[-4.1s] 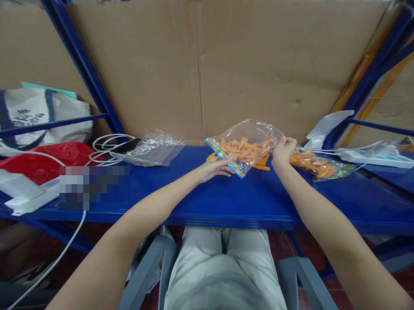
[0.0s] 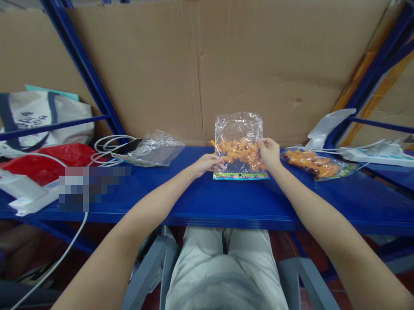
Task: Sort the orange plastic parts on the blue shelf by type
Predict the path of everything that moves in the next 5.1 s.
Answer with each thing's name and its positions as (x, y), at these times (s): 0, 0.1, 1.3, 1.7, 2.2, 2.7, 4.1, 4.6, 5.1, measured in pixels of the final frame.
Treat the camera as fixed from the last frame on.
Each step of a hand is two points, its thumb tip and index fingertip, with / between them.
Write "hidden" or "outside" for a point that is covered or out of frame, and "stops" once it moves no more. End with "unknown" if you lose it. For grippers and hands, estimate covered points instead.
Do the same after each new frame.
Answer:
clear plastic bag with colorful header: (239, 147) (239, 146) (233, 162) (235, 159) (248, 140) (227, 142) (155, 143) (155, 145) hidden
left hand: (225, 159)/(223, 163) (223, 156)/(222, 162) (210, 140)/(210, 147) (195, 135)/(208, 144) (236, 171)/(243, 151) (215, 160)/(233, 145) (148, 161)/(159, 159) (173, 162)/(174, 153) unknown
right hand: (254, 137)/(258, 144) (254, 137)/(257, 143) (242, 145)/(244, 148) (245, 142)/(247, 147) (264, 136)/(262, 142) (237, 147)/(238, 147) (239, 151)/(239, 148) stops

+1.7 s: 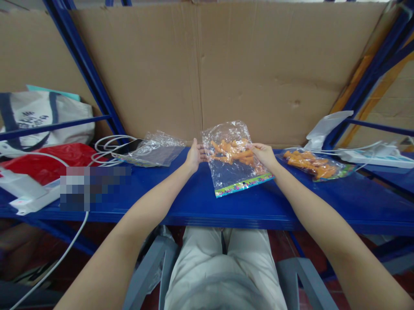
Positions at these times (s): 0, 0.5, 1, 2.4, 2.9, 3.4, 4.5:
clear plastic bag with colorful header: (234, 159) (248, 141) (226, 143) (155, 144) (156, 145) hidden (153, 149)
left hand: (195, 136)/(208, 145) (235, 172)/(243, 151) (215, 160)/(233, 146) (149, 161)/(159, 160) (173, 162)/(174, 153) unknown
right hand: (244, 142)/(247, 148) (263, 137)/(261, 143) (237, 148)/(238, 148) (239, 151)/(239, 149) (238, 152)/(238, 151) (239, 154)/(238, 152) (255, 158)/(257, 165)

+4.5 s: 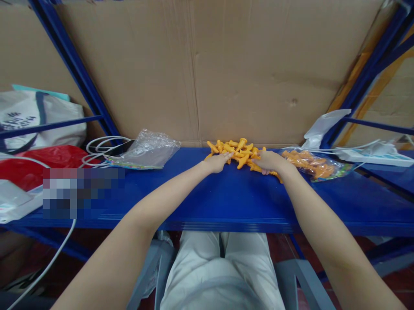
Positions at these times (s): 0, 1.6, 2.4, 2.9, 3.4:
clear plastic bag with colorful header: (315, 164) (300, 155) (233, 146) (230, 146) (246, 136)
left hand: (222, 162)/(233, 153) (229, 169)/(235, 160) (227, 144)/(233, 146) (223, 135)/(231, 139) (232, 124)/(241, 135)
right hand: (252, 158)/(255, 165) (298, 155)/(301, 154) (231, 144)/(228, 142) (239, 154)/(235, 142) (262, 123)/(258, 126)

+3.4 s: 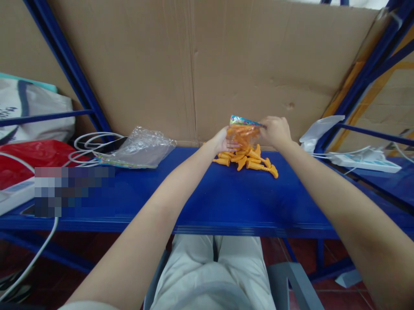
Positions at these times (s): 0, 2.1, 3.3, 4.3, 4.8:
clear plastic bag with colorful header: (244, 138) (256, 116) (198, 140) (217, 148) (221, 151)
left hand: (230, 125)/(238, 136) (227, 154)/(227, 134) (183, 125)/(196, 131) (202, 133)/(209, 130) (203, 133)/(211, 133)
right hand: (260, 126)/(256, 129) (285, 123)/(279, 123) (219, 160)/(206, 158) (228, 141)/(231, 138) (233, 139)/(237, 143)

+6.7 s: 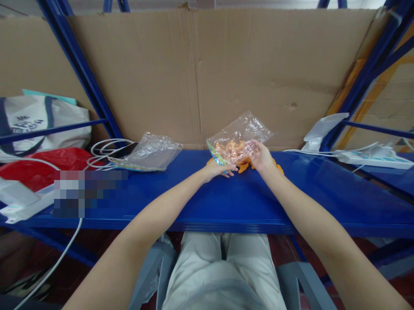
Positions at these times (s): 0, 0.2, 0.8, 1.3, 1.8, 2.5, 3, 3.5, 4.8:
left hand: (239, 166)/(237, 164) (237, 165)/(234, 163) (230, 154)/(226, 158) (222, 151)/(222, 153) (218, 149)/(219, 153) (219, 149)/(217, 153) (225, 150)/(220, 156) (224, 153)/(221, 158) (228, 153)/(225, 159)
right hand: (254, 140)/(255, 141) (263, 139)/(259, 142) (267, 142)/(262, 140) (268, 143)/(263, 140) (262, 138)/(258, 139) (245, 149)/(244, 147) (251, 148)/(250, 145) (259, 142)/(259, 143) (268, 141)/(264, 138)

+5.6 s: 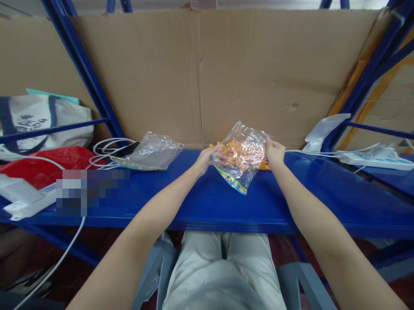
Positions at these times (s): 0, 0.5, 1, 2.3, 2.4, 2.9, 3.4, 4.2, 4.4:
clear plastic bag with colorful header: (241, 156) (244, 158) (236, 140) (243, 135) (242, 136) (232, 130) (229, 145) (226, 159) (227, 160)
left hand: (221, 142)/(222, 151) (229, 156)/(224, 160) (223, 145)/(219, 150) (227, 151)/(226, 161) (229, 154)/(226, 161) (227, 152)/(222, 157) (219, 145)/(215, 153) (199, 142)/(202, 145) (198, 144)/(199, 145)

